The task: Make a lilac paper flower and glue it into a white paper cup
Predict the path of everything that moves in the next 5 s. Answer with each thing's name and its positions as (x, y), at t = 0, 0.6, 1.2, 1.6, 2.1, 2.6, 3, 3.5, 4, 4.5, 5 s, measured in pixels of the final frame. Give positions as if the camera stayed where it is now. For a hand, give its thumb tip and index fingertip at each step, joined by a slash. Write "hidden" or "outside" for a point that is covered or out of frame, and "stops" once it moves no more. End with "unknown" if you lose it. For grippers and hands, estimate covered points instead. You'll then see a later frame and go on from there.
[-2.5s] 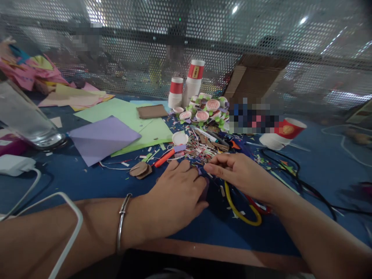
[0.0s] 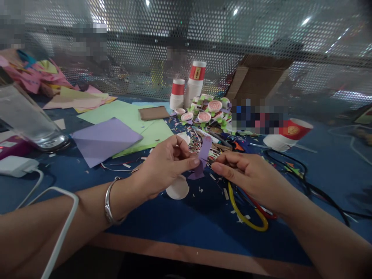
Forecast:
long lilac paper strip: (205, 150) (205, 155) (205, 155) (203, 160) (202, 173) stops
short lilac paper strip: hidden hidden hidden hidden hidden (180, 150) (181, 149) (184, 157) (187, 166) stops
orange craft knife: hidden hidden hidden hidden hidden hidden hidden hidden (168, 159) (168, 159) (158, 167)
left hand: (203, 160)/(186, 152) (204, 164)/(183, 157) (203, 164)/(183, 156) (203, 165)/(184, 155) (195, 170)/(198, 165) (172, 148)/(179, 149) (179, 151)/(177, 149) (189, 167)/(196, 170) (167, 149)/(169, 153) (156, 165)/(160, 169) (140, 175)/(140, 171)
right hand: (209, 163)/(218, 178) (208, 166)/(220, 180) (208, 164)/(222, 180) (207, 166)/(223, 182) (212, 157)/(222, 167) (204, 182)/(216, 186) (203, 188)/(207, 198) (206, 190)/(214, 201) (209, 166)/(208, 166) (206, 166)/(206, 165) (212, 163)/(209, 164)

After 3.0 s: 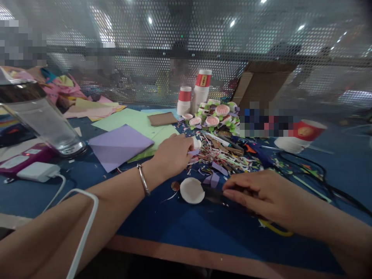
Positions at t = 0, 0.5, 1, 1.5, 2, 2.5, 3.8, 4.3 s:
short lilac paper strip: (194, 153) (198, 160) (204, 169) stops
brown cardboard disc: hidden hidden hidden hidden (162, 175) (198, 151) (198, 146) (201, 148)
blue hot glue gun: (259, 153) (259, 153) (259, 153) (259, 153) (259, 153) hidden (267, 142) (283, 135)
orange craft knife: hidden hidden (185, 162) (187, 162) (177, 169) stops
left hand: (192, 154)/(190, 153) (204, 170)/(211, 173) (182, 152)/(183, 156) (172, 168)/(176, 172) (157, 179)/(156, 174) (213, 153)/(206, 150) (202, 150)/(202, 147) (203, 151)/(202, 149)
right hand: (222, 191)/(225, 201) (225, 193)/(234, 204) (223, 169)/(222, 169) (219, 169)/(220, 169) (226, 166)/(222, 167) (243, 150)/(243, 151) (262, 143)/(266, 146) (277, 130)/(280, 134)

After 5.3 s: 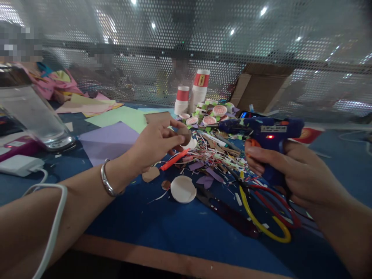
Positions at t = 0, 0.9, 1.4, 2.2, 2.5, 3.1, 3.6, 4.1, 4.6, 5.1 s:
brown cardboard disc: (184, 136) (184, 189) (184, 190) (186, 194) (184, 197) (187, 198) (189, 199) (189, 197) (191, 185) (187, 151)
blue hot glue gun: (267, 135) (256, 139) (254, 140) (251, 141) (251, 142) (251, 141) (250, 142) (250, 141) (252, 142) (255, 146)
shallow white paper cup base: (183, 189) (183, 189) (183, 189) (184, 194) (186, 198) (187, 198) (188, 198) (189, 199) (191, 202) (191, 202)
left hand: (186, 139)/(184, 130) (191, 186)/(194, 186) (187, 200)/(185, 180) (187, 210)/(185, 190) (189, 218)/(183, 186) (184, 197)/(188, 192) (189, 201)/(193, 188) (192, 201)/(185, 196) (192, 184)/(196, 183) (184, 149)/(189, 149)
right hand: (244, 148)/(258, 167) (231, 153)/(251, 170) (231, 154)/(249, 169) (228, 157)/(239, 166) (231, 157)/(235, 162) (232, 157)/(239, 166) (229, 158)/(234, 163) (228, 157)/(236, 165) (232, 157)/(237, 167) (232, 159)/(228, 161)

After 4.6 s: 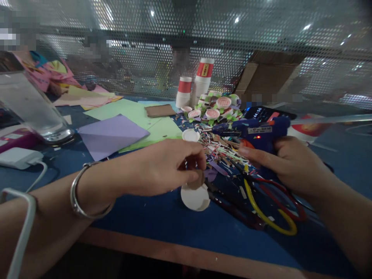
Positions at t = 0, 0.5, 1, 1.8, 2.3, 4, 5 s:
brown cardboard disc: (195, 178) (191, 143) (189, 138) (190, 138) (192, 140) (190, 135) (198, 133)
blue hot glue gun: (262, 133) (265, 137) (259, 142) (256, 144) (257, 144) (250, 145) (267, 135)
left hand: (196, 177)/(201, 176) (187, 142)/(193, 142) (193, 139)/(191, 137) (196, 137)/(190, 136) (198, 137)/(190, 138) (196, 134)/(188, 136) (192, 128)/(189, 131)
right hand: (239, 148)/(243, 159) (239, 151)/(233, 153) (237, 157)/(227, 152) (236, 157)/(232, 162) (235, 157)/(228, 158) (235, 157)/(231, 163) (254, 141)/(268, 154)

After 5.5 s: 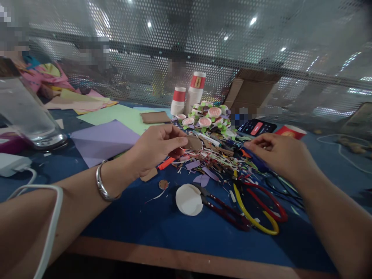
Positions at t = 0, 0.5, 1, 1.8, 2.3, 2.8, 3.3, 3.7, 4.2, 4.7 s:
long lilac paper strip: (210, 174) (214, 167) (217, 160) (206, 152) (203, 149) (202, 150) (201, 151) (206, 155) hidden hidden
brown cardboard disc: (194, 143) (194, 145) (195, 145) (196, 145) (195, 144) (196, 145) (196, 146) (196, 146) (204, 156) (206, 157)
left hand: (188, 139)/(186, 142) (190, 142)/(186, 144) (192, 147)/(187, 150) (194, 147)/(188, 149) (192, 147)/(188, 149) (194, 148)/(191, 149) (196, 148)/(188, 149) (194, 148)/(184, 149) (204, 161)/(193, 158) (204, 164)/(195, 158)
right hand: (243, 145)/(250, 150) (211, 176)/(212, 173) (219, 159)/(216, 159) (222, 161)/(210, 150) (222, 160)/(209, 148) (219, 161)/(206, 152) (217, 162)/(205, 153) (211, 165)/(208, 143) (206, 162)/(204, 166) (206, 163)/(207, 169)

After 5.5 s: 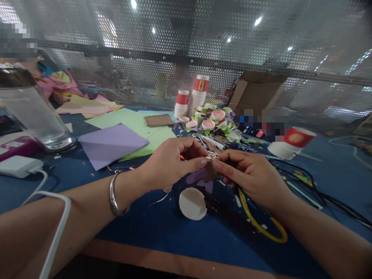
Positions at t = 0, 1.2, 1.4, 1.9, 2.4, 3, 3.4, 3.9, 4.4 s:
brown cardboard disc: (208, 161) (191, 155) (192, 154) (192, 156) (192, 154) (188, 151) (185, 149) (186, 155) (187, 158)
blue hot glue gun: hidden (255, 156) (255, 156) (258, 158) (268, 147) (285, 138) (270, 140) (244, 153) (238, 157)
left hand: (212, 161)/(207, 160) (190, 163)/(192, 153) (190, 162)/(192, 153) (192, 163)/(192, 151) (193, 163)/(192, 149) (187, 160)/(190, 149) (184, 157)/(187, 148) (181, 161)/(188, 154) (181, 163)/(190, 155)
right hand: (210, 163)/(212, 172) (250, 160)/(253, 165) (261, 152)/(263, 156) (250, 159)/(263, 162) (258, 153)/(264, 153) (279, 134)/(279, 140) (254, 150)/(264, 159) (234, 167)/(229, 163) (235, 171)/(234, 178)

